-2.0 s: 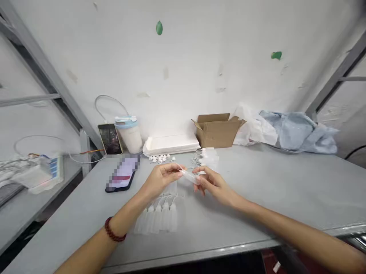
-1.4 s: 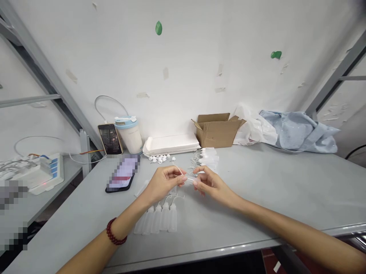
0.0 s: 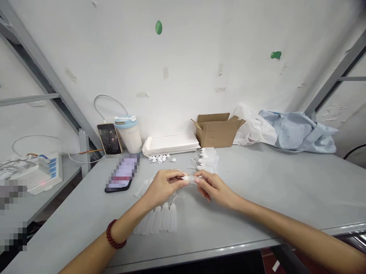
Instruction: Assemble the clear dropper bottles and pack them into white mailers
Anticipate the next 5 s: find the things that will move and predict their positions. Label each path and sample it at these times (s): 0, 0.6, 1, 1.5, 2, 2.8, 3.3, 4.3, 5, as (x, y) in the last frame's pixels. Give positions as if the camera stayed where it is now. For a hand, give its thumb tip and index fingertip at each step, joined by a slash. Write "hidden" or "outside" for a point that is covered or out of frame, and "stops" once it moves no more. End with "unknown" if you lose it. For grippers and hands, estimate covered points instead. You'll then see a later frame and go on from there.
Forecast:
clear dropper bottle: (194, 180) (194, 181) (193, 179) (194, 181) (194, 179) (196, 183) (197, 178) (200, 186) (200, 186)
small white bottle cap: (186, 178) (187, 180) (187, 177) (189, 180) (189, 178) (190, 183) (191, 177) (193, 183) (193, 183)
left hand: (189, 182)/(190, 182) (189, 183)/(190, 189) (189, 180)/(190, 184) (191, 182)/(188, 193) (190, 181)/(190, 186) (190, 186)/(185, 200) (184, 178)/(188, 178) (162, 163)/(160, 173) (159, 165)/(164, 163)
right hand: (195, 178)/(193, 183) (196, 178)/(204, 189) (195, 177)/(200, 188) (198, 178)/(194, 186) (196, 176)/(196, 185) (198, 176)/(207, 189) (198, 170)/(210, 184) (207, 165)/(204, 163) (188, 217)/(177, 208)

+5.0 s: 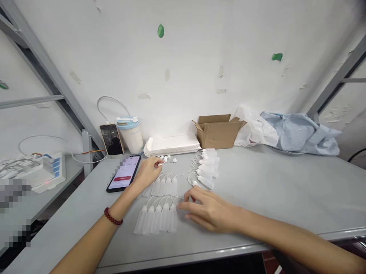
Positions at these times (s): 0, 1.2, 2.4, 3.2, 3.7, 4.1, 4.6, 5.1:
clear dropper bottle: (173, 218) (189, 198) (193, 186) (196, 186) (197, 186) (196, 185) (194, 182) (194, 181)
small white bottle cap: (160, 163) (176, 170) (186, 177) (187, 178) (189, 180) (190, 183) (186, 179) (187, 181)
left hand: (160, 165)/(165, 163) (179, 172)/(179, 163) (189, 181)/(188, 171) (189, 179)/(189, 172) (190, 183)/(190, 168) (191, 180)/(189, 172) (188, 179)/(188, 168) (186, 175)/(187, 164)
right hand: (189, 217)/(178, 209) (188, 212)/(185, 203) (197, 190)/(193, 193) (199, 183)/(200, 181) (198, 181)/(202, 180) (196, 182)/(197, 180) (197, 179)/(205, 192) (197, 178)/(199, 187)

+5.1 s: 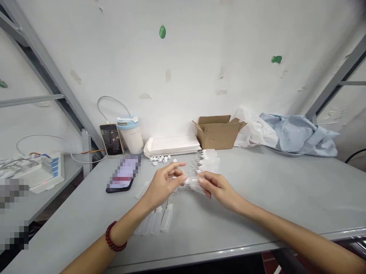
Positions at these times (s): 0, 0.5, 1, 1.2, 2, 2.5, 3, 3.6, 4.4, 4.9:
clear dropper bottle: (195, 182) (199, 174) (196, 180) (197, 183) (197, 177) (205, 181) hidden hidden hidden hidden
small white bottle cap: (188, 181) (190, 172) (188, 179) (190, 182) (190, 176) (199, 177) hidden hidden hidden hidden
small white bottle cap: hidden hidden hidden hidden hidden hidden hidden (160, 164) (165, 162) (169, 164)
left hand: (187, 176)/(187, 165) (192, 178)/(190, 176) (192, 178)/(188, 190) (192, 182)/(186, 196) (179, 174)/(184, 172) (163, 164)/(169, 161) (165, 164)/(171, 162) (161, 168)/(164, 168) (167, 164)/(166, 160) (172, 165)/(171, 162)
right hand: (198, 178)/(200, 187) (204, 175)/(199, 175) (200, 180)/(197, 184) (199, 181)/(199, 189) (200, 172)/(205, 184) (207, 172)/(206, 169) (205, 176)/(203, 176) (202, 180)/(198, 179) (175, 184)/(174, 187) (178, 183)/(176, 186)

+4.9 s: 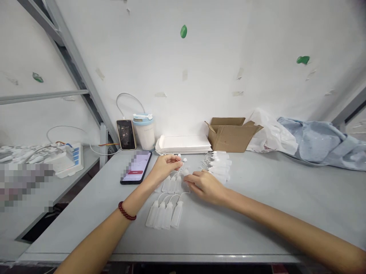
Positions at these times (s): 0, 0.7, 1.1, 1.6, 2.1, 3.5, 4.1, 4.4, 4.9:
clear dropper bottle: (186, 183) (201, 174) (201, 176) (203, 180) (207, 184) (210, 182) stops
small white bottle cap: (181, 162) (194, 169) (196, 170) (198, 177) (201, 182) (203, 179) (203, 181) stops
left hand: (184, 163)/(183, 161) (195, 169)/(195, 167) (197, 170)/(196, 167) (200, 177)/(200, 178) (203, 181)/(202, 181) (207, 183)/(207, 184) (207, 185)/(207, 187) (206, 178)/(206, 192) (208, 184)/(205, 196)
right hand: (189, 181)/(186, 184) (204, 186)/(205, 186) (207, 188)/(210, 190) (210, 190)/(214, 190) (213, 185)/(219, 183) (213, 180)/(219, 179) (213, 181)/(220, 179) (215, 180)/(221, 179) (213, 182)/(221, 181)

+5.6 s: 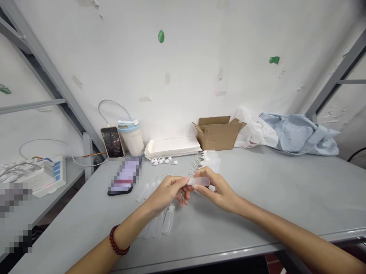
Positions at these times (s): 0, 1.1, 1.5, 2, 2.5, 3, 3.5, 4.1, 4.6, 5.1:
left hand: (191, 177)/(192, 195) (193, 179)/(193, 199) (194, 183)/(190, 199) (191, 187)/(188, 201) (191, 189)/(188, 201) (191, 186)/(186, 198) (190, 187)/(191, 198) (163, 165)/(169, 163) (168, 168)/(173, 167) (170, 167)/(173, 168)
right hand: (195, 186)/(195, 180) (195, 186)/(193, 182) (194, 188)/(199, 196) (194, 189)/(208, 196) (195, 180)/(212, 192) (194, 182)/(197, 190) (194, 180)/(200, 196) (203, 172)/(203, 172) (184, 221)/(172, 208) (176, 241)/(164, 223)

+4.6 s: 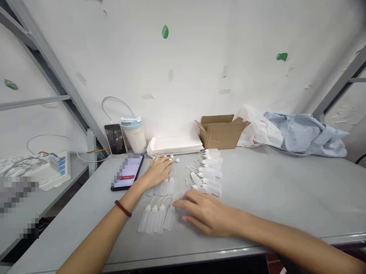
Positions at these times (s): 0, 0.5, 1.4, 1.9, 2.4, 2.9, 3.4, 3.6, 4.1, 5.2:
clear dropper bottle: (169, 218) (170, 216) (183, 201) (186, 189) (193, 177) (193, 179) (194, 180) (194, 179) (195, 178) (196, 181)
small white bottle cap: hidden hidden (172, 161) (174, 162) (184, 170) (186, 174) (188, 177) (188, 176) (190, 176) (191, 179)
left hand: (170, 165)/(175, 164) (172, 165)/(175, 166) (175, 164)/(173, 167) (176, 162)/(175, 164) (185, 171)/(187, 170) (187, 175)/(189, 177) (189, 177)/(191, 181) (190, 177)/(192, 180) (190, 177)/(192, 180) (192, 178)/(189, 191)
right hand: (186, 218)/(174, 205) (177, 238)/(165, 219) (183, 214)/(181, 210) (188, 199)/(184, 197) (193, 190)/(191, 190) (198, 188)/(200, 187) (196, 179)/(201, 180) (195, 177)/(200, 179) (196, 176)/(200, 179) (196, 175)/(200, 180)

